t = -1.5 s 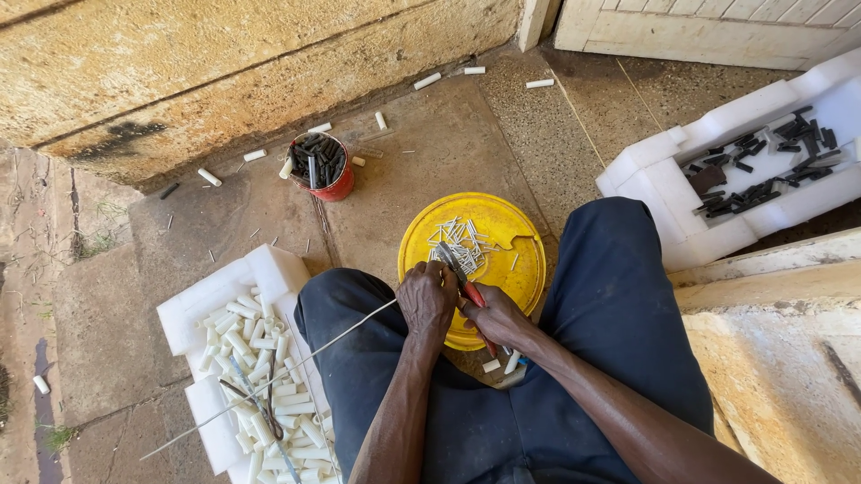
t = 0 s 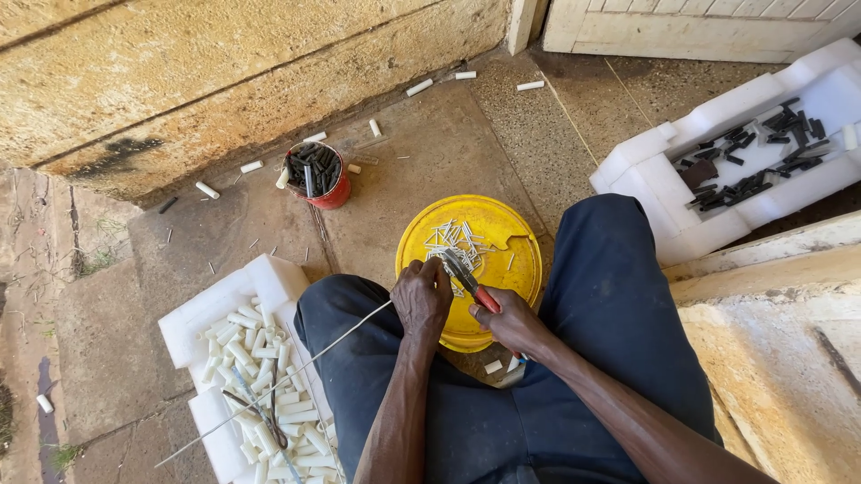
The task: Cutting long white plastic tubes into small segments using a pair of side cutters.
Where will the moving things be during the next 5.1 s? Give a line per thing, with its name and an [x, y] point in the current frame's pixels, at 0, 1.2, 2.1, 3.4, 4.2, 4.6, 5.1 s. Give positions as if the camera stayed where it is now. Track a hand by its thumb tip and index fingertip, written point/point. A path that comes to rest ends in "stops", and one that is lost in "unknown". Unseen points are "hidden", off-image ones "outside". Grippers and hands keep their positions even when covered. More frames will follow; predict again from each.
long thin white tube: [304, 364] [320, 355] [309, 355] [316, 353] stops
right hand: [474, 309]/[474, 310] [475, 311]/[473, 313] [469, 312]/[466, 302] [464, 304]/[460, 296] [467, 306]/[469, 314] [469, 309]/[472, 318] [480, 314]/[485, 319]

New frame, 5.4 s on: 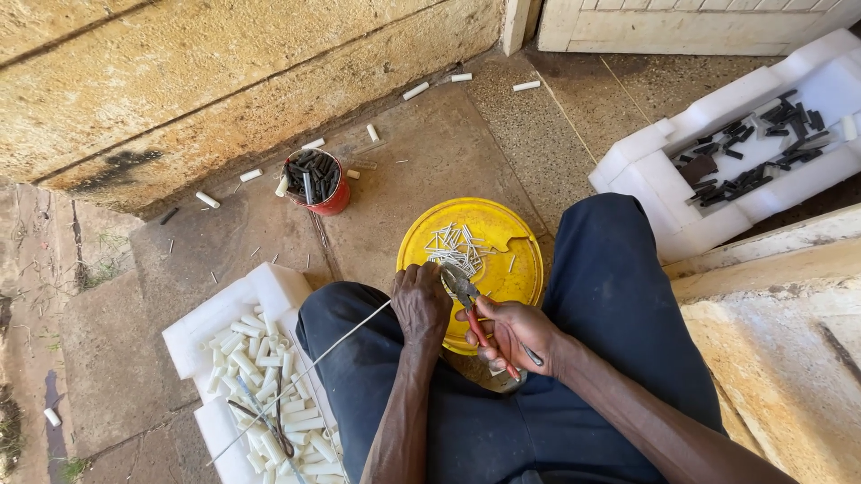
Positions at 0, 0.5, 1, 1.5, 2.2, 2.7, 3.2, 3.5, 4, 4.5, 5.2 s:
long thin white tube: [319, 359] [310, 361] [311, 359] [314, 365] [325, 349] [323, 348] [323, 348] [326, 345] [325, 347] [329, 345] [331, 337]
right hand: [479, 295]/[469, 323] [477, 316]/[474, 300] [475, 307]/[476, 299] [471, 294]/[468, 304] [465, 307]/[466, 317] [461, 307]/[469, 318] [471, 312]/[474, 318] [469, 313]/[473, 321] [478, 315]/[480, 318] [476, 302]/[468, 306] [479, 299]/[472, 299]

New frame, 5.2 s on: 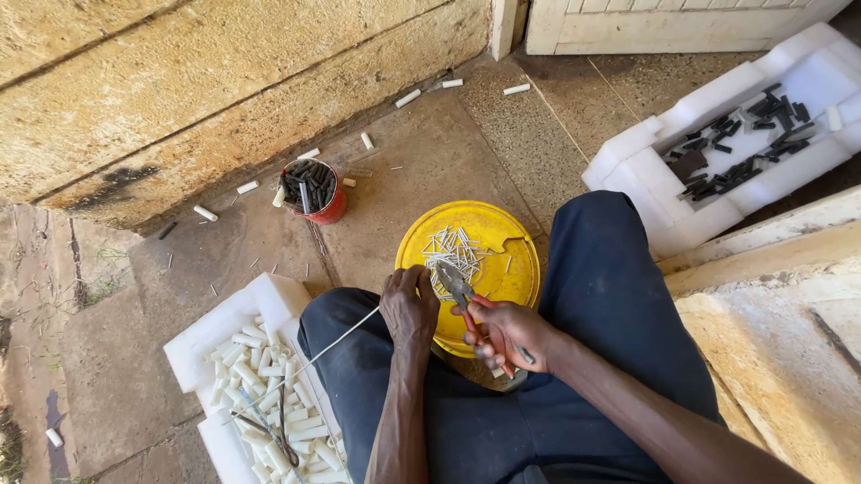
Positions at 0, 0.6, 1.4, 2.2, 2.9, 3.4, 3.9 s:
long thin white tube: [327, 348] [322, 366] [329, 344] [330, 344] [334, 344] [320, 351] [329, 344]
left hand: [425, 270]/[425, 272] [417, 277]/[421, 276] [440, 285]/[442, 285] [438, 289]/[441, 287] [443, 285]/[445, 282] [425, 280]/[428, 277] [428, 276]/[431, 274]
right hand: [471, 304]/[466, 304] [471, 312]/[471, 312] [464, 312]/[462, 317] [465, 318]/[466, 323] [465, 316]/[466, 320] [472, 319]/[476, 328] [475, 302]/[463, 330]

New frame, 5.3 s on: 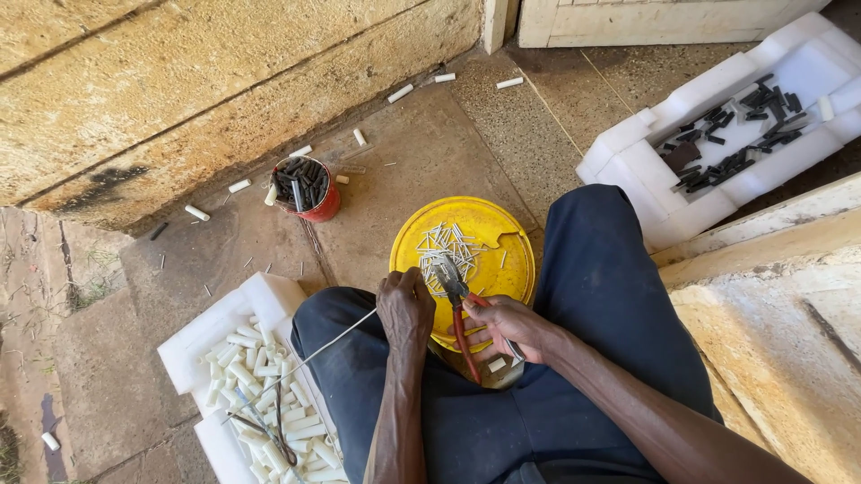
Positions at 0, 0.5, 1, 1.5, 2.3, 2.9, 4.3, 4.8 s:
long thin white tube: [328, 344] [334, 345] [337, 343] [340, 349] [345, 347] [342, 341] [346, 345] [357, 339]
left hand: [417, 274]/[421, 271] [429, 279]/[431, 278] [431, 283]/[435, 282] [432, 282]/[435, 280] [432, 280]/[436, 278] [423, 278]/[428, 278] [420, 281]/[427, 274] [432, 283]/[435, 281]
right hand: [461, 299]/[458, 311] [458, 310]/[455, 309] [458, 312]/[458, 319] [453, 310]/[462, 314] [459, 319]/[458, 322] [472, 322]/[469, 322] [463, 303]/[461, 309] [456, 314]/[457, 322]

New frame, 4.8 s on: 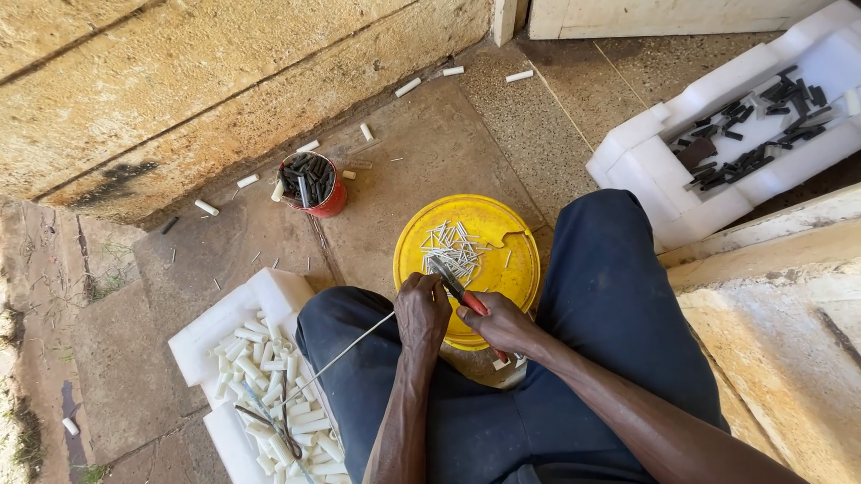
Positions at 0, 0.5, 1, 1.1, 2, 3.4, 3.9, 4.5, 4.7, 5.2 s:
red-handled side cutters: [468, 298] [464, 297] [466, 297] [466, 296] [474, 309] [466, 302] [466, 318] [478, 305] [477, 301] [469, 295]
long thin white tube: [362, 337] [360, 338] [363, 337] [364, 335] [362, 330] [364, 328] [375, 321] [370, 316] [368, 318] [377, 317]
right hand: [462, 313]/[463, 321] [459, 312]/[467, 319] [464, 313]/[472, 323] [465, 313]/[469, 322] [470, 297]/[458, 312] [465, 289]/[459, 305] [467, 310]/[462, 323] [467, 317]/[476, 326] [473, 316]/[476, 321] [464, 311]/[469, 313]

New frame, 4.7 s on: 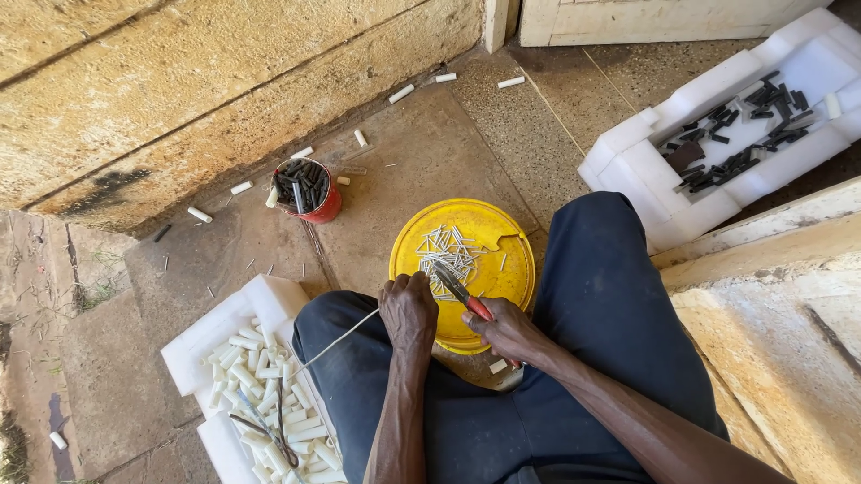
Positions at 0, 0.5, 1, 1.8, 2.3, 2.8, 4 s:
right hand: [468, 319]/[471, 324] [459, 314]/[464, 316] [457, 316]/[460, 306] [458, 316]/[458, 314] [465, 317]/[469, 325] [471, 317]/[471, 314] [471, 306]/[469, 313]

